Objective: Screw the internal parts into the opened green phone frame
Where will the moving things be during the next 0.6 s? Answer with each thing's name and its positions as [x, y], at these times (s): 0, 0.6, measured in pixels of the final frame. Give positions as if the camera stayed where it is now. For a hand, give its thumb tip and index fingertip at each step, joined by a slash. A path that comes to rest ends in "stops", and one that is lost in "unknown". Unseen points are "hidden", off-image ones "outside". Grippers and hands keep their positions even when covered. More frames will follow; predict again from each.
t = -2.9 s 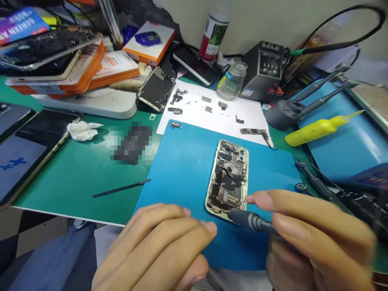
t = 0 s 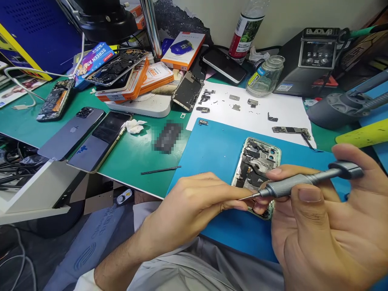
right hand: [290, 182]/[341, 144] [280, 184]/[330, 154]

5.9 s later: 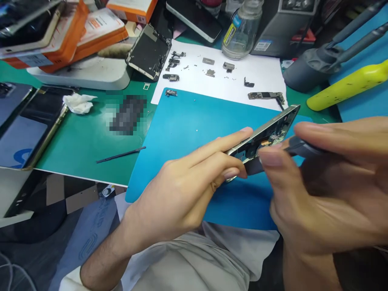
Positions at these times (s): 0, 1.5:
grey precision screwdriver: [287, 149] [322, 157]
left hand: [231, 172]/[251, 180] [238, 194]/[267, 177]

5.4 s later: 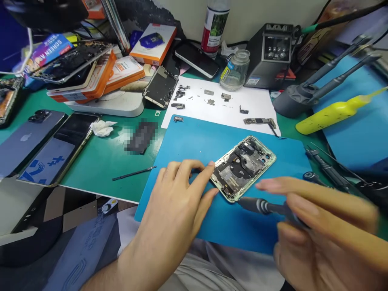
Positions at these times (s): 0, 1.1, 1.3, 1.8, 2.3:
opened green phone frame: [244, 168] [249, 168] [219, 171] [221, 186] [221, 186]
grey precision screwdriver: hidden [324, 186] [304, 181] [298, 166] [298, 166]
left hand: [210, 184]/[215, 163] [233, 189]/[239, 152] [210, 187]/[216, 151] [198, 184]/[192, 205] [213, 186]/[198, 154]

